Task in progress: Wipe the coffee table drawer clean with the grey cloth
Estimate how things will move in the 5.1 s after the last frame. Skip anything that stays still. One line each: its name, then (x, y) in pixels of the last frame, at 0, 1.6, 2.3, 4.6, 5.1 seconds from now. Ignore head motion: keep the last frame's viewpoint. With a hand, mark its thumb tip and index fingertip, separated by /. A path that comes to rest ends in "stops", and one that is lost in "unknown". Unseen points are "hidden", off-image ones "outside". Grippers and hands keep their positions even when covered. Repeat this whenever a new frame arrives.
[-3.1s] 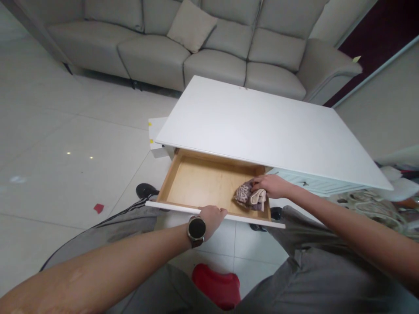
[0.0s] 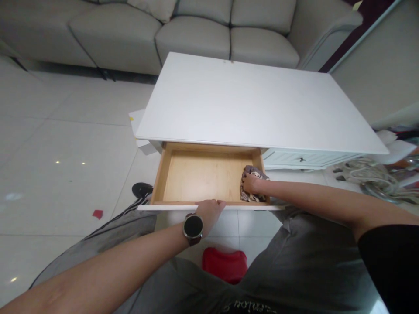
grey patterned cloth: (253, 184) (277, 157) (252, 168) (178, 174) (228, 165)
right hand: (243, 190)/(243, 189) (256, 175)/(257, 174) (264, 167)/(258, 166) (174, 183)/(170, 183) (230, 173)/(224, 167)

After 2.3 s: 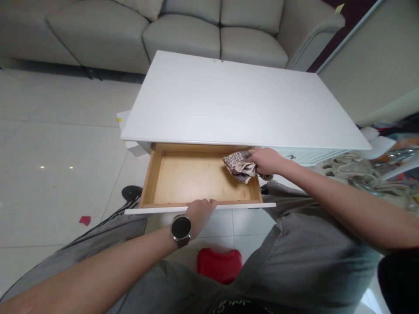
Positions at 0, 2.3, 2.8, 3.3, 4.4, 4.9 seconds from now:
grey patterned cloth: (242, 167) (168, 175) (220, 165) (238, 189) (245, 180) (249, 164)
right hand: (255, 166)/(248, 165) (164, 184)/(160, 185) (221, 173)/(216, 167) (232, 191)/(230, 186) (242, 184)/(240, 185) (257, 174)/(247, 164)

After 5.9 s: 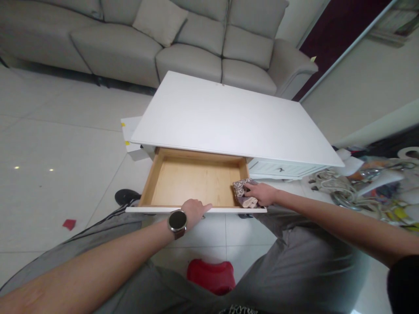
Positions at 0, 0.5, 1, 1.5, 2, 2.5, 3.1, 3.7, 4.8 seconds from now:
grey patterned cloth: (245, 194) (241, 171) (243, 196) (241, 175) (217, 170) (227, 171) (226, 163) (209, 164) (230, 166)
right hand: (255, 200)/(245, 196) (248, 178)/(242, 173) (254, 205)/(247, 201) (251, 180)/(244, 176) (230, 174)/(224, 164) (233, 174)/(234, 167) (213, 163)/(221, 158) (215, 165)/(216, 156) (232, 164)/(239, 159)

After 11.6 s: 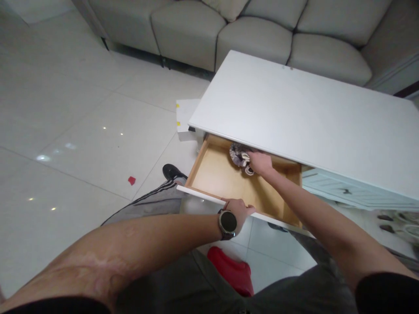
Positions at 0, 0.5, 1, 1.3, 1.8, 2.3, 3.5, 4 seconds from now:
grey patterned cloth: (242, 159) (269, 175) (298, 188) (299, 202) (306, 204) (293, 217) (230, 195) hidden
left hand: (241, 217)/(249, 208) (237, 218)/(248, 208) (239, 215)/(247, 209) (241, 212)/(246, 210) (237, 211)/(236, 214) (239, 230)/(246, 224) (244, 233)/(245, 230) (246, 236)/(246, 230)
right hand: (252, 161)/(247, 156) (287, 178)/(274, 167) (309, 206)/(297, 196) (315, 213)/(303, 209) (312, 205)/(305, 205) (294, 222)/(285, 221) (228, 200)/(222, 194) unknown

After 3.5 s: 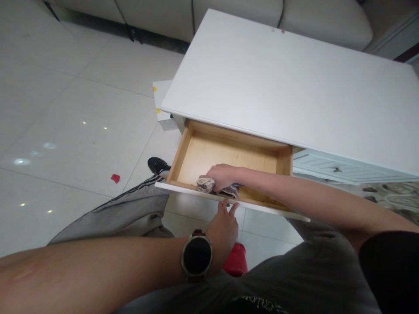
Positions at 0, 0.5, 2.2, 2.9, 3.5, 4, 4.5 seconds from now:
grey patterned cloth: (217, 186) hidden (280, 183) (217, 167) (238, 173) (286, 181) (285, 168)
white-fronted wooden drawer: (232, 169) (232, 169) (236, 156) (236, 154) (235, 154) (236, 154) (237, 148)
left hand: (232, 223)/(234, 219) (234, 227)/(235, 220) (184, 160)/(185, 153) (171, 165)/(168, 159) (171, 163)/(175, 153) (197, 165)/(197, 162) (204, 154)/(201, 151)

